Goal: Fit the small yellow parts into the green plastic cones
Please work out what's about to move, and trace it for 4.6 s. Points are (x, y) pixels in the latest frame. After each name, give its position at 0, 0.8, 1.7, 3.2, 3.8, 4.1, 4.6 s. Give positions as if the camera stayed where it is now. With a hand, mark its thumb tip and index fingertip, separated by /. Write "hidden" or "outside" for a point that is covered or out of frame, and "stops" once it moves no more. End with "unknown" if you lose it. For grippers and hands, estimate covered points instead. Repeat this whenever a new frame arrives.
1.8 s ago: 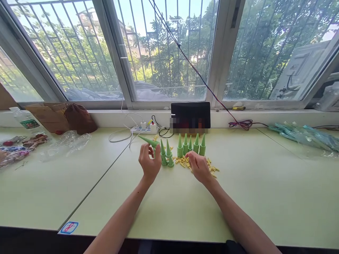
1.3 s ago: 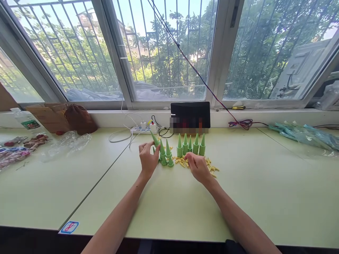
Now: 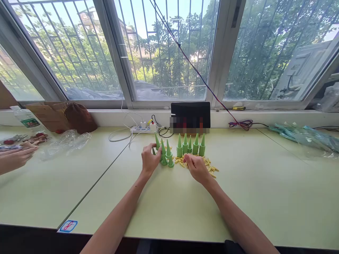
left hand: (161, 148)/(160, 146) (160, 146)/(159, 146) (155, 144)/(158, 147) (182, 165)/(182, 171) (184, 167)/(184, 173) stops
right hand: (186, 155)/(186, 166) (186, 155)/(186, 166) (185, 155)/(186, 166) (194, 151)/(193, 145) (192, 137)/(191, 137) (191, 137)/(191, 140) (192, 136)/(191, 140)

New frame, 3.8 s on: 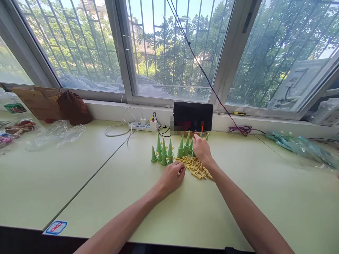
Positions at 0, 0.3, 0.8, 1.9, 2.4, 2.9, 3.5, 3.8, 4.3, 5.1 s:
green plastic cone: (191, 147) (191, 148) (191, 148) (192, 148) (192, 150) (189, 154) (187, 158) (195, 152) (195, 148) (191, 151)
left hand: (184, 168)/(184, 174) (184, 169)/(184, 176) (184, 170)/(184, 177) (184, 171)/(184, 178) (184, 171)/(184, 178) (187, 168)/(187, 163) (187, 168)/(185, 165) stops
right hand: (194, 138)/(192, 138) (193, 138)/(192, 141) (194, 137)/(193, 141) (195, 139)/(194, 144) (194, 139)/(194, 146) (193, 141)/(194, 147) (193, 146)/(194, 151) (199, 139)/(199, 146) (201, 138)/(199, 142) (194, 143)/(191, 148)

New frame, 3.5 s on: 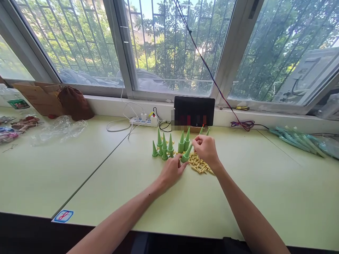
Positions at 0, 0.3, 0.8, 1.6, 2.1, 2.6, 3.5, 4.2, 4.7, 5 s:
green plastic cone: (187, 153) (195, 147) (196, 143) (192, 146) (193, 143) stops
green plastic cone: (184, 159) (187, 158) (184, 154) stops
right hand: (194, 141)/(194, 146) (199, 134)/(200, 141) (202, 133)/(199, 137) (194, 138)/(192, 143) (197, 141)/(195, 144) (192, 156)/(190, 158) (189, 159)/(185, 160) (187, 157)/(187, 157) (189, 152)/(187, 155) (189, 152)/(188, 155)

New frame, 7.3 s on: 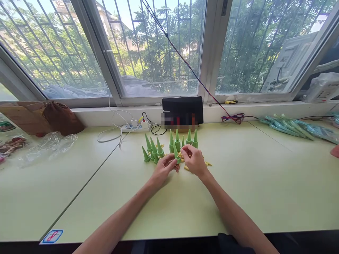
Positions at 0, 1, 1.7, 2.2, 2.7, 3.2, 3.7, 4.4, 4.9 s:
left hand: (179, 160)/(182, 157) (178, 160)/(178, 158) (179, 160)/(180, 159) (179, 160)/(178, 160) (180, 161)/(178, 162) (180, 161)/(177, 163) (180, 162)/(175, 165) (179, 161)/(175, 165) (177, 158)/(175, 162)
right hand: (182, 150)/(182, 155) (181, 151)/(182, 155) (181, 151)/(182, 157) (179, 152)/(184, 160) (180, 153)/(185, 161) (181, 152)/(185, 161) (179, 154)/(181, 160) (179, 154)/(179, 159) (179, 156)/(177, 159)

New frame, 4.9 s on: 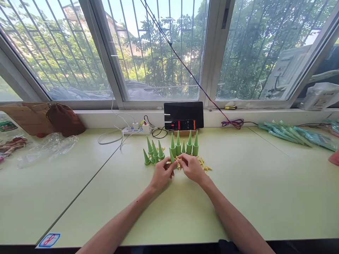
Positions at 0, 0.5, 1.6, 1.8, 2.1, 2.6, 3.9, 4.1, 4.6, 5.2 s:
green plastic cone: (172, 157) (174, 159) (171, 157) (171, 157) (172, 159) (173, 157) (177, 161) (179, 162) (177, 162) (178, 164)
left hand: (178, 162)/(175, 166) (179, 164)/(174, 169) (179, 162)/(173, 167) (178, 161)/(175, 166) (179, 163)/(179, 161) (178, 161)/(178, 164) (180, 165)/(181, 161) (177, 163)/(178, 160) (176, 161)/(178, 172) (177, 162)/(178, 173)
right hand: (179, 160)/(177, 162) (179, 160)/(182, 168) (180, 158)/(179, 163) (181, 157)/(179, 160) (180, 156)/(180, 159) (180, 156)/(180, 157) (181, 157)/(183, 158) (182, 156)/(183, 158) (180, 157)/(181, 159) (180, 158)/(180, 160)

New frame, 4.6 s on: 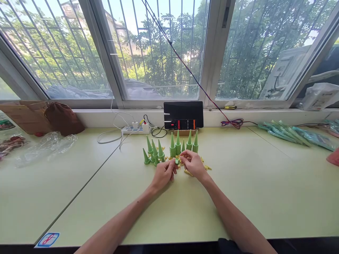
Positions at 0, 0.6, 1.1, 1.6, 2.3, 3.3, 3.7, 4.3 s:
left hand: (176, 160)/(178, 171) (176, 161)/(178, 172) (178, 163)/(177, 173) (179, 164)/(176, 173) (177, 161)/(177, 168) (170, 155)/(178, 172) (170, 155)/(180, 171) (174, 157)/(180, 170)

